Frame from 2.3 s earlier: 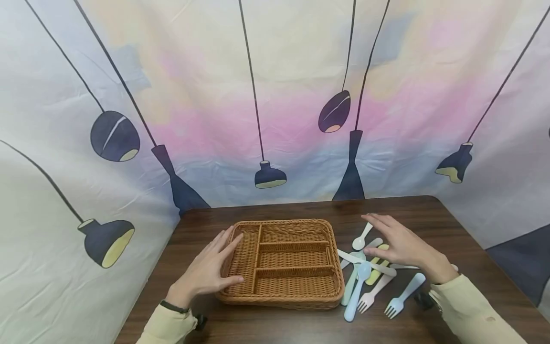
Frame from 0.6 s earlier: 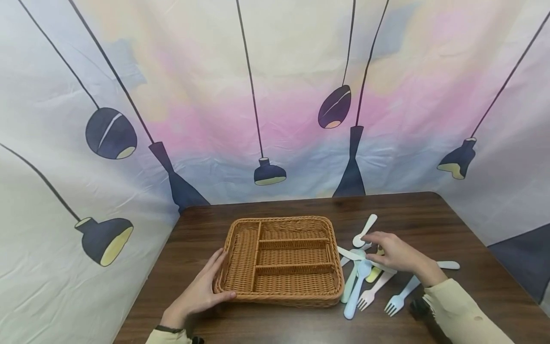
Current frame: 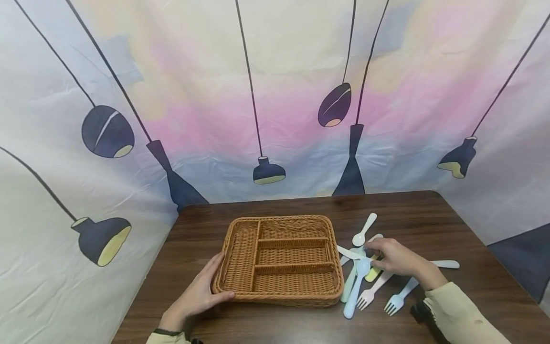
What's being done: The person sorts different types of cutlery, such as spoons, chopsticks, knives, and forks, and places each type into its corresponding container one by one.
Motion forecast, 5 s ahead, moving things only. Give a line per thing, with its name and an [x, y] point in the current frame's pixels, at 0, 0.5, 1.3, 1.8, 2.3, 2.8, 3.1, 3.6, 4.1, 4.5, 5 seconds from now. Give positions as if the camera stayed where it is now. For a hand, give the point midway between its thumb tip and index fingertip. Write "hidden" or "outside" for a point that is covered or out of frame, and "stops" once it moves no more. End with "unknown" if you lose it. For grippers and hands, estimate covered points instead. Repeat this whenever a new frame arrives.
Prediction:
white plastic knife: [364, 260] [365, 260] [363, 251] [363, 238] [353, 229] [332, 236] [326, 241] [314, 248] [307, 253] [302, 258] [299, 262]
right hand: [361, 257] [360, 261] [363, 255] [367, 244] [356, 235] [335, 241] [328, 245] [317, 252] [309, 256] [303, 261] [300, 266]

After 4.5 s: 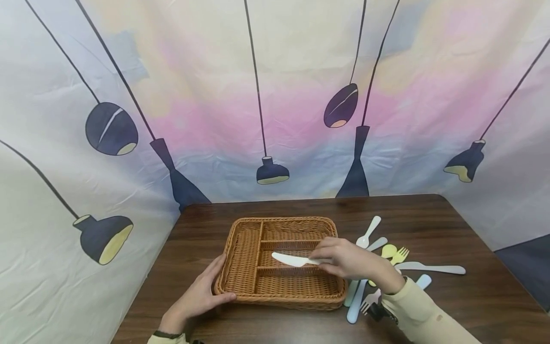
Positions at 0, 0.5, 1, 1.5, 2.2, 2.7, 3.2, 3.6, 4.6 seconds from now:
white plastic knife: [306, 261] [302, 264] [304, 290] stops
right hand: [307, 264] [304, 269] [302, 271] [304, 268] [318, 255] [334, 245] [347, 238] [355, 235] [359, 237]

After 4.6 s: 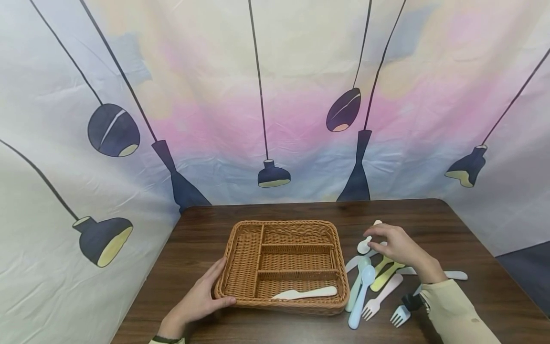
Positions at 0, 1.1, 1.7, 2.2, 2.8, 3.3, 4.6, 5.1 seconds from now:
right hand: [360, 241] [358, 246] [357, 248] [356, 250] [355, 251] [360, 254] [364, 258] [363, 259]

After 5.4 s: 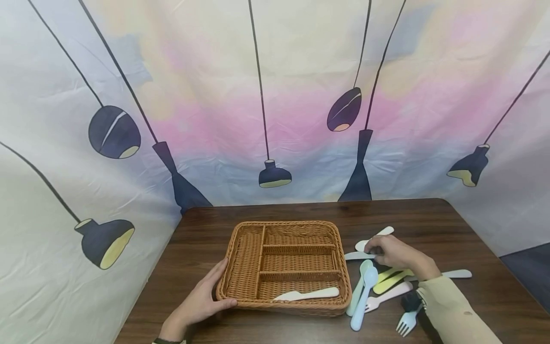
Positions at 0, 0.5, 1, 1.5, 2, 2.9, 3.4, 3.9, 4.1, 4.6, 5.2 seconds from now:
pale blue-grey plastic knife: [372, 255] [372, 252] [372, 251] [372, 250] [373, 248] [366, 244] [358, 241] [349, 241] [346, 241] [340, 244] [334, 247]
right hand: [364, 257] [364, 254] [366, 253] [367, 251] [370, 249] [364, 246] [356, 244] [346, 243] [343, 244] [337, 245] [330, 250]

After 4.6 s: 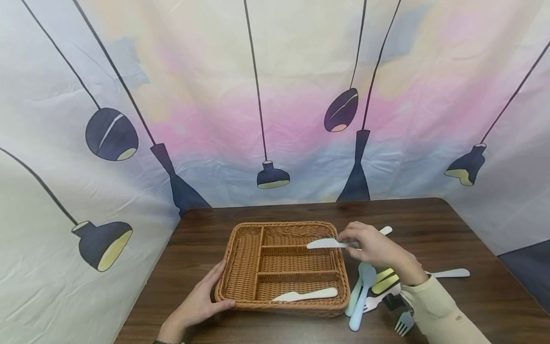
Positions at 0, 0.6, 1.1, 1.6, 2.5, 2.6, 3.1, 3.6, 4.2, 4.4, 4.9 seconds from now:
pale blue-grey plastic knife: [339, 244] [332, 247] [323, 255] [318, 259] [306, 263] [304, 264] [304, 287] stops
right hand: [335, 246] [328, 251] [320, 257] [313, 260] [301, 266] [298, 268] [298, 267] [300, 266] [312, 256] [315, 254] [324, 252]

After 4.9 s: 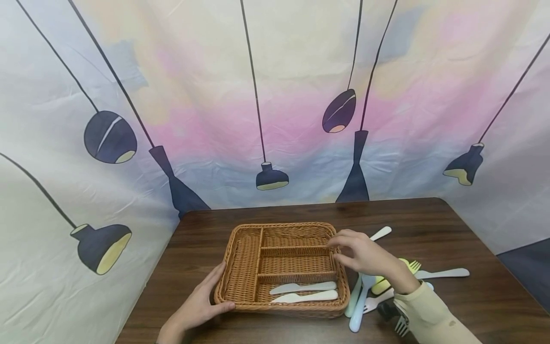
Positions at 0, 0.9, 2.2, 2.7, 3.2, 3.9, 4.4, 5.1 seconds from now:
right hand: [323, 253] [334, 247] [365, 252] [379, 249] [383, 250] [382, 260] [381, 270] [384, 274]

